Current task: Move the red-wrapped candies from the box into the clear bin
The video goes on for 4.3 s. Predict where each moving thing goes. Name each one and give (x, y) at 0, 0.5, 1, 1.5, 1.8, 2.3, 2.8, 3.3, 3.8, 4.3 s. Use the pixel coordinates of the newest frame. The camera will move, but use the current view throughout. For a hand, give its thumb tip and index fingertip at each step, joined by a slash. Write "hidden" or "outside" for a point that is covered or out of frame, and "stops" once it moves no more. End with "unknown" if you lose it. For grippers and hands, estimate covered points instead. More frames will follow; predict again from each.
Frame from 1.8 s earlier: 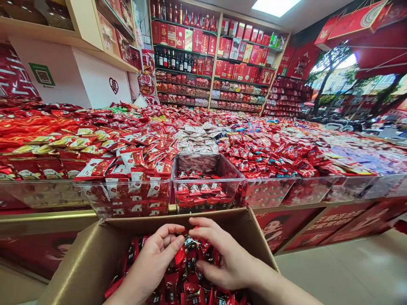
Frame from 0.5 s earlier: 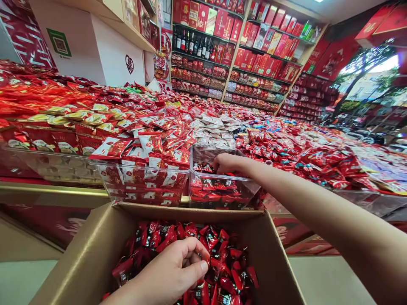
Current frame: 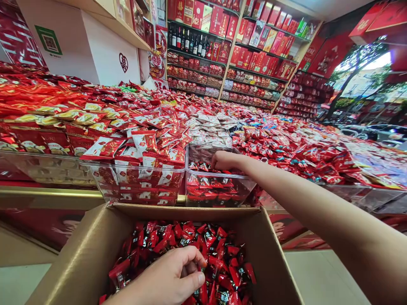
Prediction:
red and black wrapped candy: hidden hidden hidden hidden (184, 226) (192, 232) (200, 230) (198, 231) (226, 156) hidden
left hand: (204, 276)/(206, 275) outside/(191, 289) unknown
right hand: (218, 167)/(212, 170) (217, 163)/(211, 165) (216, 162)/(210, 163) (214, 157)/(211, 157) (213, 170)/(207, 167) (199, 233)/(201, 242) (207, 225)/(208, 217) (196, 259)/(201, 234) (230, 161)/(230, 160) (223, 166)/(218, 165)

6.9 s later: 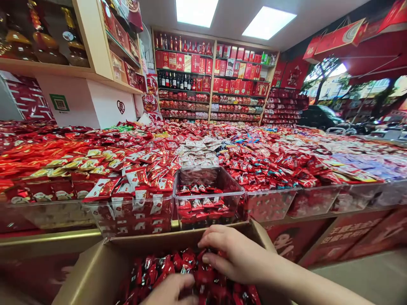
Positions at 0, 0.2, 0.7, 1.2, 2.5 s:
red and black wrapped candy: hidden (199, 254) (199, 265) (192, 260) (192, 259)
left hand: (205, 288)/(208, 287) (199, 269)/(204, 271) (186, 250)/(189, 265) (197, 268)/(194, 258) (188, 251)/(187, 244)
right hand: (207, 259)/(199, 248) (199, 260)/(199, 257) (201, 254)/(203, 256) (200, 261)/(200, 244) (203, 274)/(194, 275)

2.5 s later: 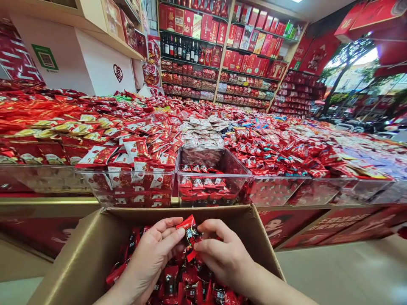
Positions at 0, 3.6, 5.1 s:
left hand: (187, 227)/(186, 220) (183, 261)/(186, 234) (189, 234)/(183, 222)
right hand: (202, 249)/(192, 250) (198, 274)/(193, 266) (196, 224)/(198, 231)

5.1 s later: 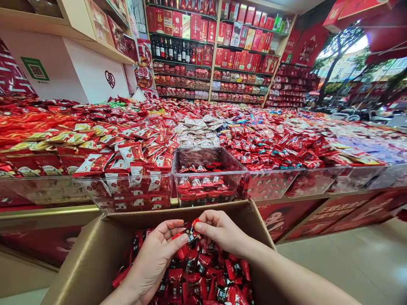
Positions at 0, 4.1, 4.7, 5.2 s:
red and black wrapped candy: hidden (191, 241) (196, 235) (196, 234)
left hand: (188, 233)/(183, 222) (190, 239)/(188, 248) (189, 232)/(189, 243) (194, 233)/(187, 241)
right hand: (194, 224)/(198, 230) (196, 254)/(191, 234) (203, 234)/(203, 236) (198, 246)/(204, 239)

